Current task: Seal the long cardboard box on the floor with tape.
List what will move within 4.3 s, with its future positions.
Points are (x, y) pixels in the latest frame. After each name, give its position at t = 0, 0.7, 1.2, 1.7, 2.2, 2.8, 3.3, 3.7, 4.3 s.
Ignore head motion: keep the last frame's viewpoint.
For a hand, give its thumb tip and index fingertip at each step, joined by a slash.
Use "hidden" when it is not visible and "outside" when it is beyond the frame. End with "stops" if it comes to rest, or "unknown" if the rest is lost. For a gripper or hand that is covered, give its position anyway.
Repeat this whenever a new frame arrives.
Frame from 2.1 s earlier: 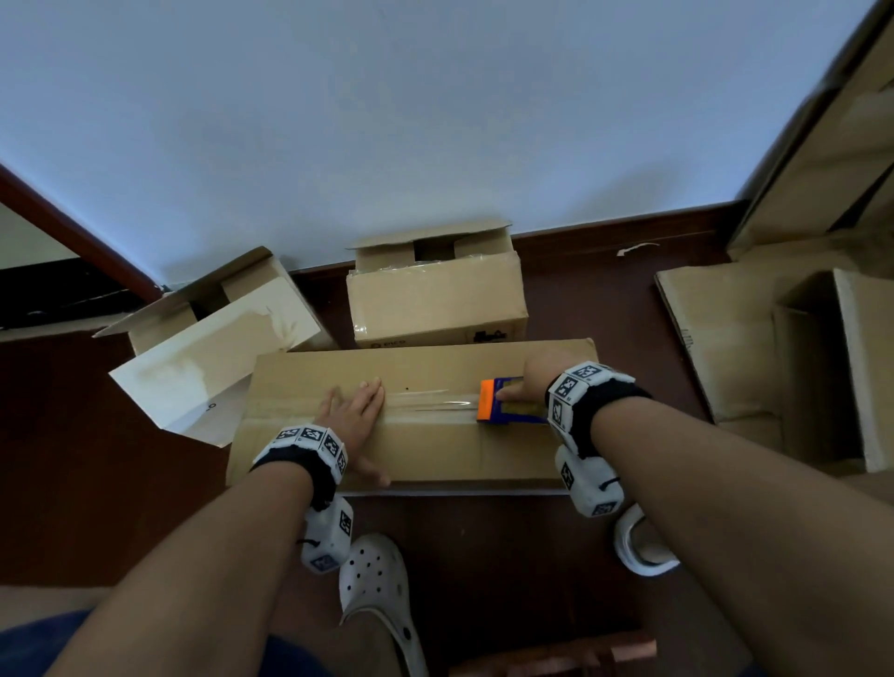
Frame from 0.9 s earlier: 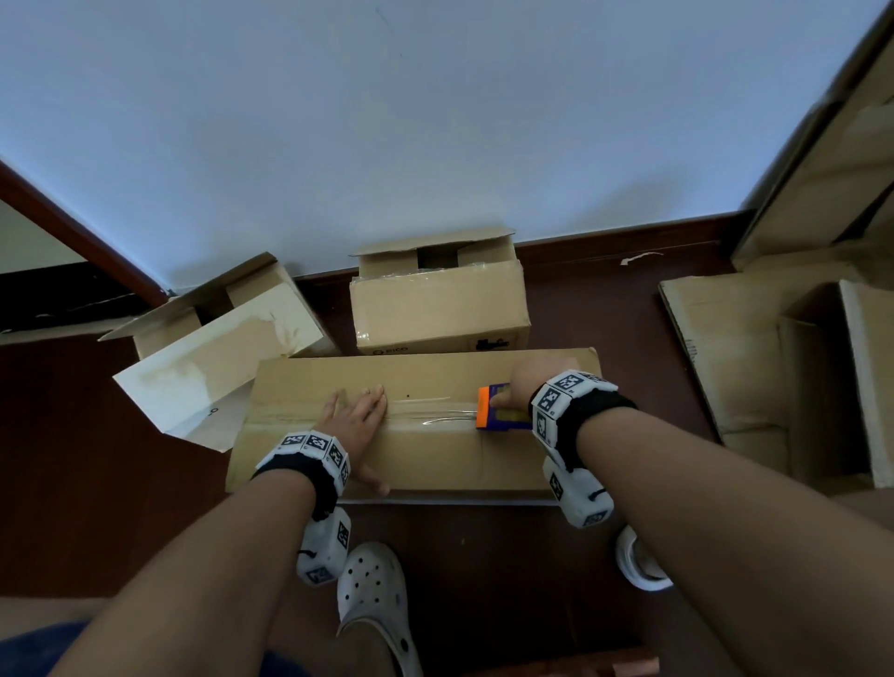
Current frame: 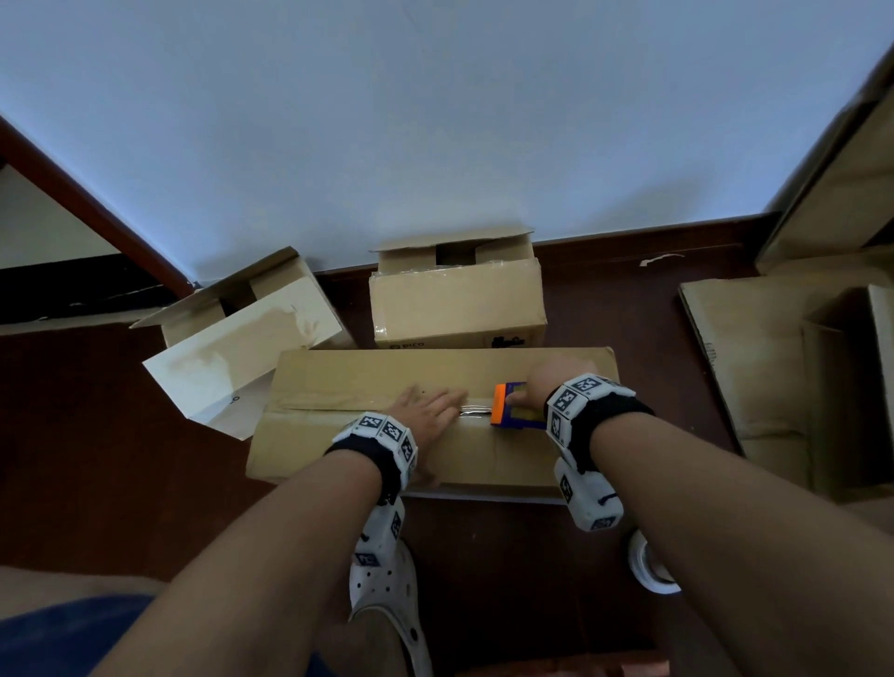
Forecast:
long cardboard box: (436, 419) (435, 416) (380, 414) stops
orange and blue tape dispenser: (520, 406) (525, 407) (464, 409) (490, 414) (557, 413) (555, 413) (558, 413) (567, 420) (548, 428)
left hand: (428, 481)/(460, 402) (483, 486)/(484, 387) (421, 480)/(426, 389) (419, 484)/(425, 389) (420, 482)/(426, 388) (477, 494)/(482, 406) (505, 487)/(505, 390) (506, 489)/(504, 392) (492, 492)/(491, 395)
right hand: (508, 396)/(537, 408) (515, 396)/(546, 399) (453, 399)/(494, 407) (480, 405)/(517, 410) (544, 402)/(588, 407) (540, 399)/(583, 406) (551, 399)/(597, 409) (558, 418)/(586, 405) (537, 435)/(558, 433)

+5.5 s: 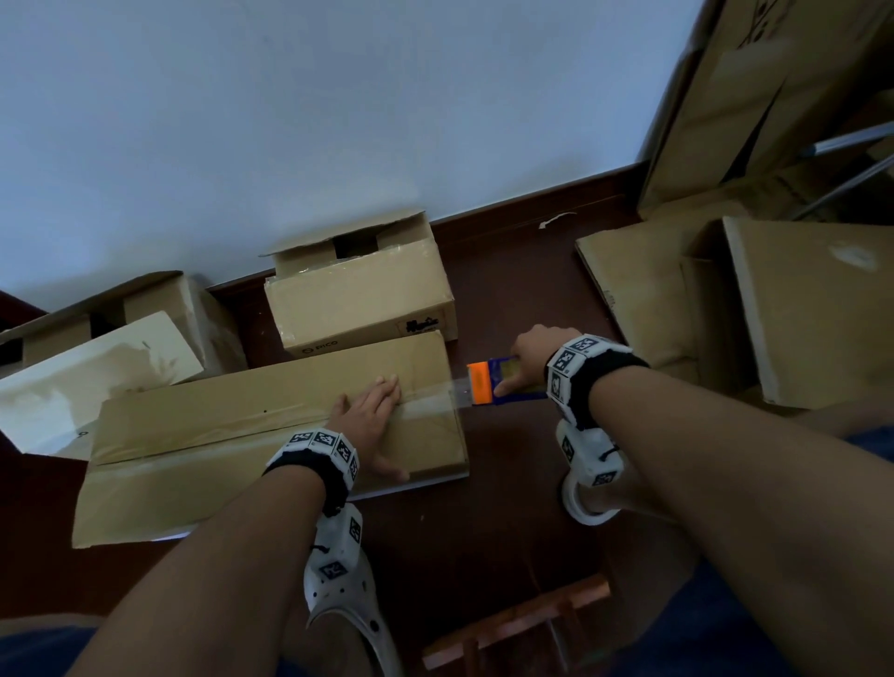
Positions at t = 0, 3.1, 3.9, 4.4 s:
long cardboard box: (275, 434) (275, 434) (275, 434) (299, 421)
orange and blue tape dispenser: (500, 381) (480, 412) (520, 357) (534, 349)
left hand: (408, 478)/(398, 384) (389, 465)/(399, 386) (434, 401)/(459, 395) (450, 420)/(468, 413)
right hand: (492, 391)/(531, 371) (481, 416)/(492, 425) (514, 370)/(501, 344) (535, 367)/(510, 359)

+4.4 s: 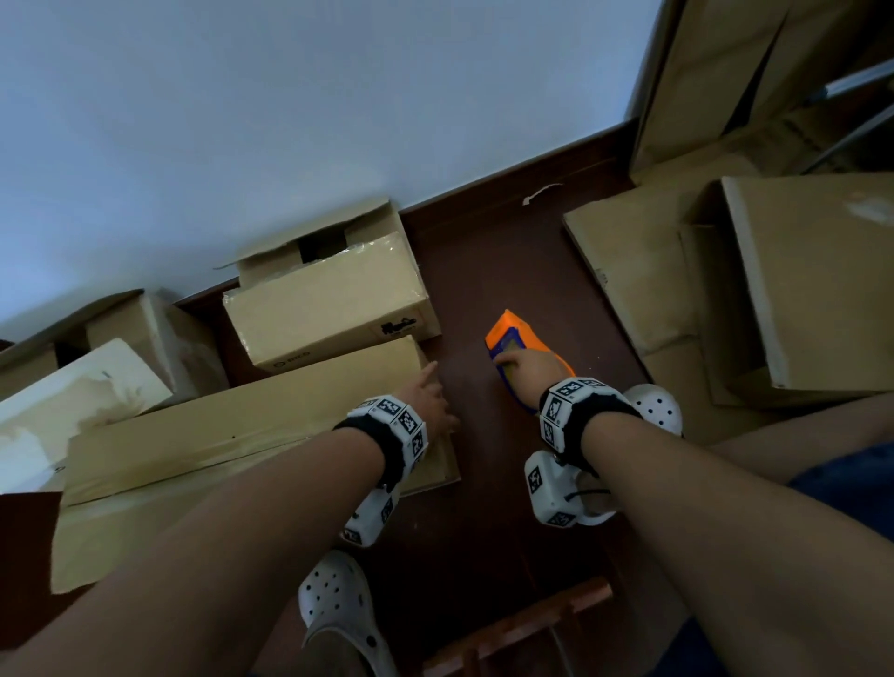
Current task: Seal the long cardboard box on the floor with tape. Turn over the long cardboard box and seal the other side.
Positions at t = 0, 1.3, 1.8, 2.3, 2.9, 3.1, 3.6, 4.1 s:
long cardboard box: (261, 452) (309, 429) stops
orange and blue tape dispenser: (515, 348) (528, 351) (528, 356) (525, 357) (525, 361) (528, 361) (517, 363) (535, 335)
left hand: (429, 432)/(450, 420) (464, 450)/(457, 384) (327, 470)/(322, 416) (257, 463)/(223, 436) (150, 454)/(127, 470) (158, 447)/(132, 470) (260, 359)/(234, 320) (353, 279)/(347, 246)
right hand: (517, 368)/(491, 360) (479, 383)/(504, 390) (478, 383)/(505, 391) (479, 385)/(505, 396) (487, 389)/(499, 383) (479, 382)/(499, 389) (471, 371)/(493, 403) (532, 349)/(514, 346)

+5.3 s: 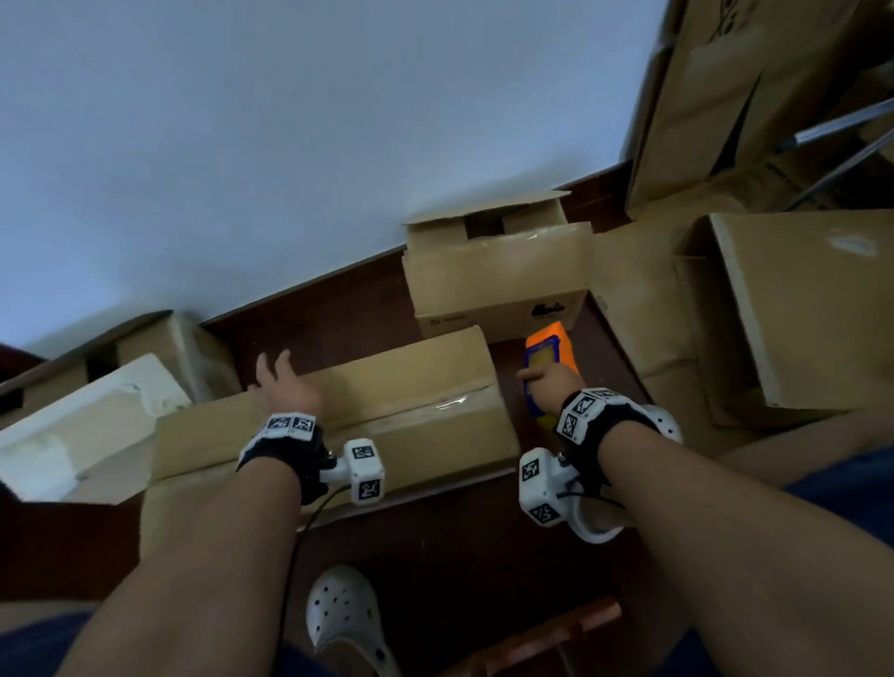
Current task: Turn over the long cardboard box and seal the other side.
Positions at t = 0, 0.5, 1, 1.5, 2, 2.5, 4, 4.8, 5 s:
long cardboard box: (330, 437) (408, 427) (390, 374) (363, 374) (353, 367) (334, 394) (366, 385) stops
orange and blue tape dispenser: (550, 359) (620, 385) (603, 371) (554, 337) (551, 353) (461, 395) (458, 447) (445, 512) (448, 543)
left hand: (310, 378)/(289, 351) (438, 451)/(395, 403) (407, 399)/(389, 350) (459, 423)/(440, 370) (484, 485)/(471, 397) (414, 558)/(432, 458) (389, 418)/(410, 414) (392, 485)/(402, 486) (400, 516)/(413, 511)
right hand: (542, 382)/(515, 379) (595, 413)/(582, 416) (582, 395)/(563, 391) (548, 382)/(525, 360) (564, 398)/(530, 386) (484, 433)/(458, 433) (470, 472)/(475, 407) (429, 524)/(469, 491) (425, 560)/(458, 512)

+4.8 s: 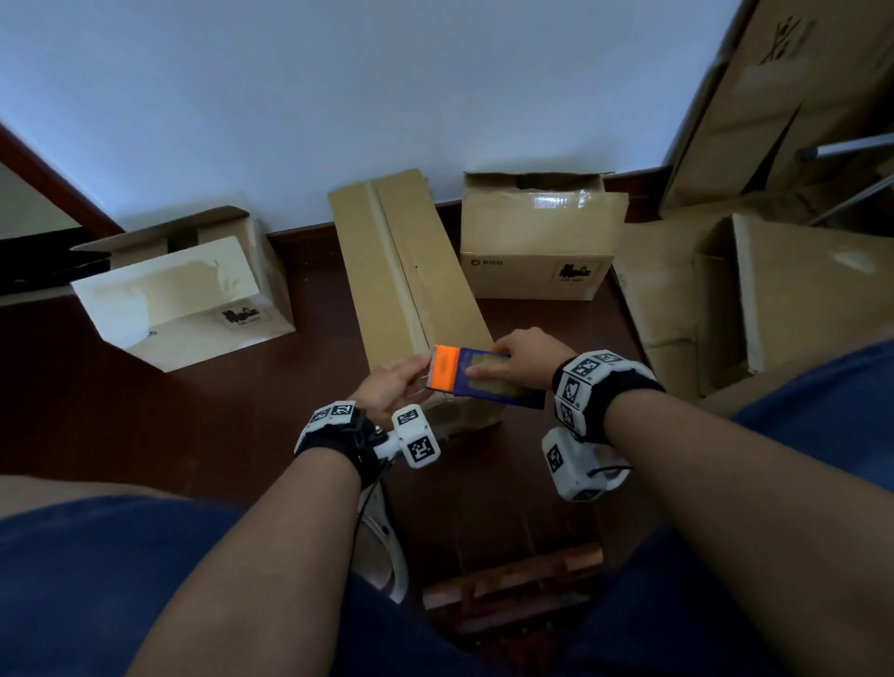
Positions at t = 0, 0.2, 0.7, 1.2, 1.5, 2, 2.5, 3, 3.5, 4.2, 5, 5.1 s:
orange and blue tape dispenser: (474, 374) (472, 397) (461, 407) (463, 405) (452, 412) (453, 413) (445, 410) stops
left hand: (432, 354)/(439, 358) (432, 381)/(442, 383) (416, 397)/(424, 400) (385, 419)/(388, 410) (387, 431)/(381, 412) (386, 432)/(380, 413) (388, 435)/(379, 416) (387, 434)/(378, 414) (386, 429)/(378, 415) (354, 420)/(351, 411) (395, 424)/(404, 409) (386, 431)/(403, 411)
right hand: (463, 372)/(494, 369) (456, 396)/(481, 384) (454, 404)/(470, 396) (454, 411)/(486, 396) (444, 415)/(477, 405) (444, 416)/(476, 407) (437, 414)/(466, 407) (434, 409)/(462, 407) stops

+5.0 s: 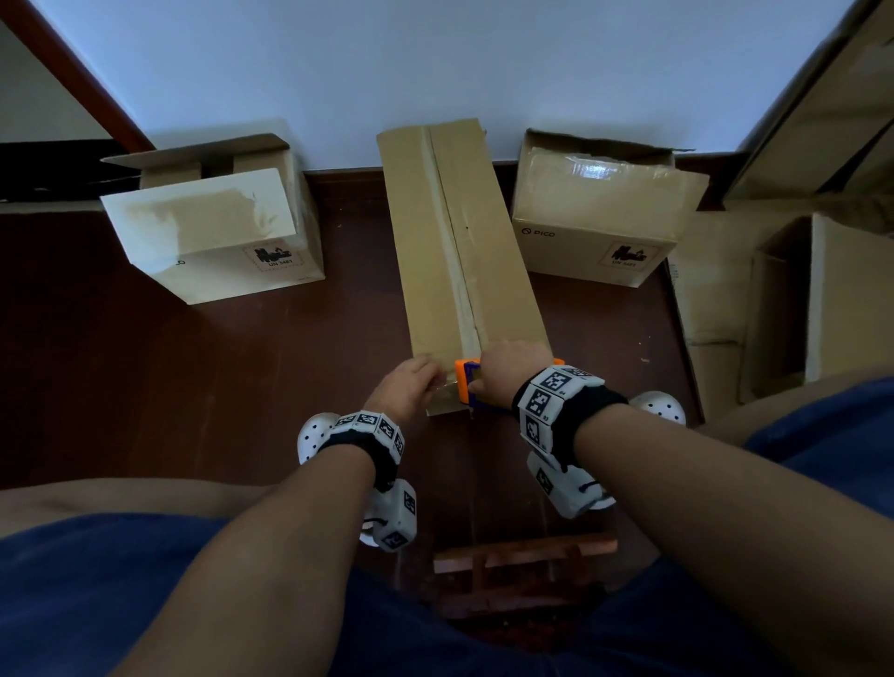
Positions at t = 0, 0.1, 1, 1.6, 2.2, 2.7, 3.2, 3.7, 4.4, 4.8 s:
left hand: (430, 389)/(440, 375) (419, 396)/(438, 377) (415, 392)/(415, 392) (417, 392)/(417, 393) (404, 377)/(404, 384) (402, 399)/(424, 404) (397, 386)/(412, 394) (409, 380)/(406, 382) (431, 375)/(430, 367) (441, 387)/(441, 378)

